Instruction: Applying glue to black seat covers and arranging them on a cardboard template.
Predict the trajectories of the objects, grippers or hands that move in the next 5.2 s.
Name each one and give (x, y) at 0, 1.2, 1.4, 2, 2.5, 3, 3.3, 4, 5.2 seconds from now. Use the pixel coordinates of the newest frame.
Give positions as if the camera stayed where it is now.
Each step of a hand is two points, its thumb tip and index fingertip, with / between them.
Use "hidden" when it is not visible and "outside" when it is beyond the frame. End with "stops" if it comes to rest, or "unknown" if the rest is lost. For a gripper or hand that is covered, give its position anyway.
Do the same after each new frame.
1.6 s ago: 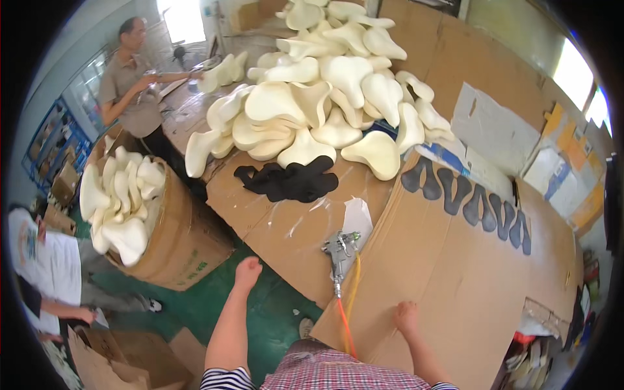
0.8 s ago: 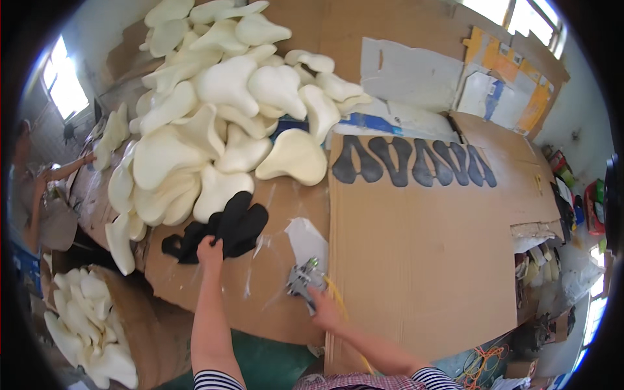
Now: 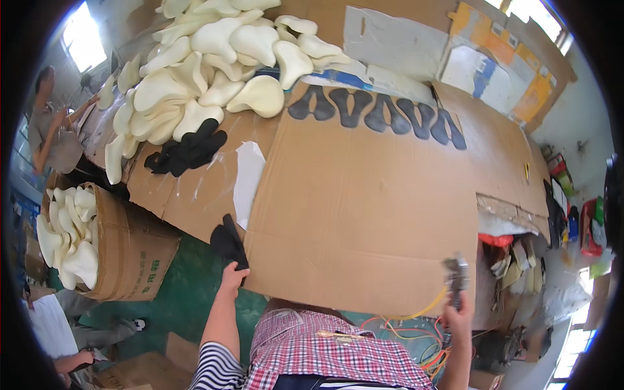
metal glue spray gun with hoses: (455, 277) (531, 298) (530, 281) (523, 257) (488, 247) (486, 258) (486, 260) (498, 269) (565, 280)
black seat cover: (229, 244) (302, 247) (362, 222) (430, 217) (425, 226) (441, 193) (417, 211) (437, 209) (433, 208)
left hand: (245, 269)/(240, 263) (281, 253)/(279, 231) (355, 213)/(353, 193) (421, 243)/(419, 237) (434, 198)/(434, 191) (431, 184)/(429, 184) (406, 230)/(402, 237) (447, 208)/(452, 203) (442, 205)/(439, 184)
right hand: (447, 306)/(449, 296) (522, 305)/(520, 304) (522, 292)/(519, 293) (517, 266)/(515, 271) (486, 261)/(486, 265) (482, 270)/(482, 273) (484, 272)/(485, 276) (493, 279)/(493, 284) (554, 286)/(554, 279)

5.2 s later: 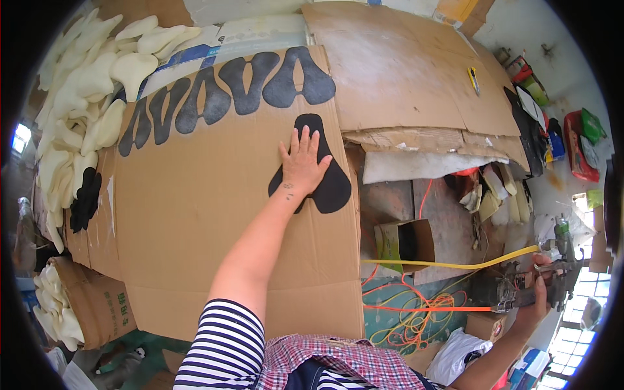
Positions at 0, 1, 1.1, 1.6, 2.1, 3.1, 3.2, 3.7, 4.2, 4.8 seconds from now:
metal glue spray gun with hoses: (560, 267) (460, 317) (460, 319) (447, 306) (431, 278) (445, 290) (457, 284) (468, 285) (451, 305) (468, 299)
black seat cover: (311, 168) hidden hidden (309, 193) (285, 192) stops
right hand: (537, 276)/(539, 258) (440, 340)/(456, 305) (441, 341)/(457, 307) (431, 336)/(450, 289) (413, 307)/(431, 259) (430, 318)/(446, 274) (436, 312)/(454, 267) (443, 315)/(463, 266) (435, 334)/(453, 282) (447, 333)/(462, 277)

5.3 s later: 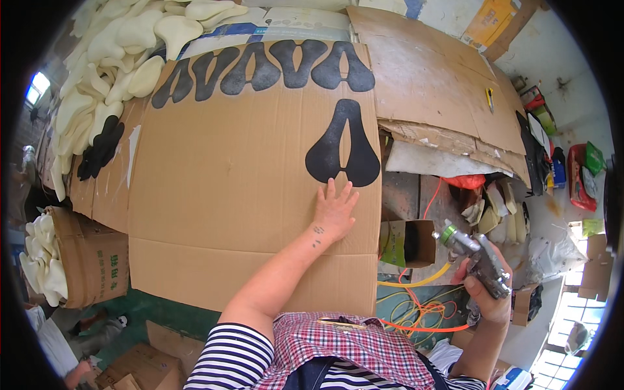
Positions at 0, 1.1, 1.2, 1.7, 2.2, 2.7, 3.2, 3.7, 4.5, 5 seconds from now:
metal glue spray gun with hoses: (478, 255) (466, 267) (482, 261) (479, 282) (482, 290) (490, 275) (446, 266) (392, 266) (418, 274) (428, 279)
right hand: (464, 284)/(471, 240) (456, 295)/(462, 249) (468, 287)/(474, 243) (467, 305)/(477, 263) (470, 312)/(479, 273) (479, 296)/(486, 259) (433, 288)/(441, 252) (380, 285)/(381, 254) (403, 288)/(410, 261) (412, 290)/(418, 269)

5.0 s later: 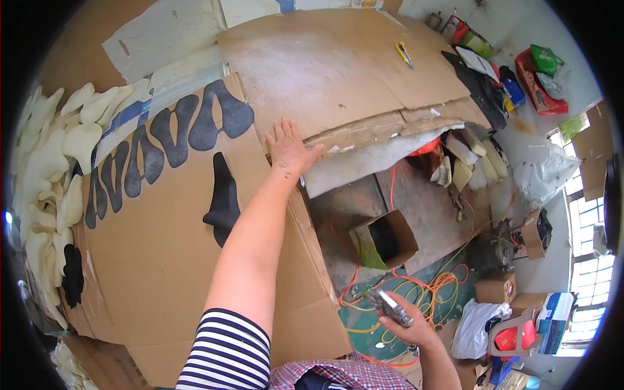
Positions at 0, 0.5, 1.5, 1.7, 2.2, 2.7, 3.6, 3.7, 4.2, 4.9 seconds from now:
metal glue spray gun with hoses: (392, 308) (368, 310) (373, 321) (347, 322) (288, 324) (288, 324) (282, 322) (282, 322) (332, 324) (388, 344)
black seat cover: (221, 200) (221, 200) (221, 200) (221, 200) (225, 203) (235, 209) (252, 203) stops
left hand: (319, 147)/(292, 122) (294, 204)/(273, 180) (312, 246)/(293, 218) (303, 270)/(295, 257) (239, 241)/(236, 234) (239, 244)/(235, 235) (257, 240)/(255, 232) (275, 238)/(274, 229) (273, 248)/(272, 233) (275, 249)/(274, 232)
right hand: (381, 321)/(383, 295) (363, 321)/(362, 292) (367, 332)/(364, 304) (346, 331)/(339, 305) (234, 237)/(227, 219) (256, 206)/(260, 203) (300, 322)/(292, 305) (301, 331)/(290, 312) (339, 330)/(334, 300) (389, 349)/(395, 308)

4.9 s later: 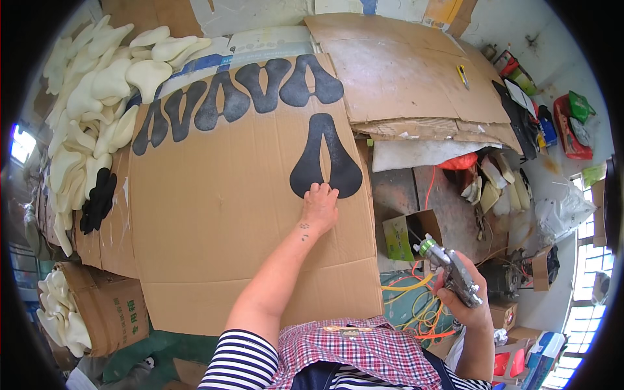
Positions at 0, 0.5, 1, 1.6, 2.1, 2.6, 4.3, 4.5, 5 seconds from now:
metal glue spray gun with hoses: (450, 270) (464, 267) (458, 274) (464, 276) (465, 273) (447, 263) (478, 242) (474, 241) (448, 277)
left hand: (332, 208)/(335, 193) (332, 210)/(336, 193) (331, 212)/(333, 200) (326, 210)/(327, 205) (327, 212)/(328, 205) (244, 263)/(241, 264) unknown
right hand: (439, 292)/(449, 253) (449, 291)/(459, 251) (445, 299)/(454, 258) (451, 300)/(460, 262) (455, 296)/(462, 254) (444, 294)/(444, 247) (465, 266)/(472, 219) (460, 263)/(469, 216) (441, 299)/(446, 249)

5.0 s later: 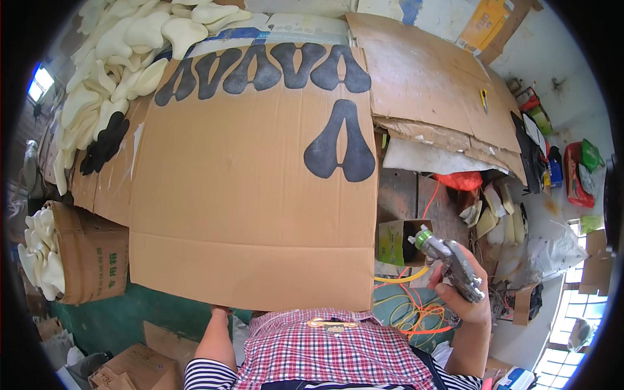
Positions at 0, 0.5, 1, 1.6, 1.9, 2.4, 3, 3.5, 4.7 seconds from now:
metal glue spray gun with hoses: (450, 261) (458, 275) (480, 281) (484, 275) (473, 273) (475, 244) (394, 202) (408, 203) (376, 243)
pile of black seat covers: (105, 143) (105, 143) (105, 143) (105, 143) (105, 143) (105, 143) (105, 143) (107, 144) (133, 170)
right hand: (437, 289)/(447, 241) (440, 303)/(452, 258) (460, 305)/(478, 263) (465, 299)/(482, 257) (458, 297)/(470, 253) (458, 269)/(470, 222) (385, 216)/(384, 199) (397, 228)/(406, 211) (369, 249)/(380, 230)

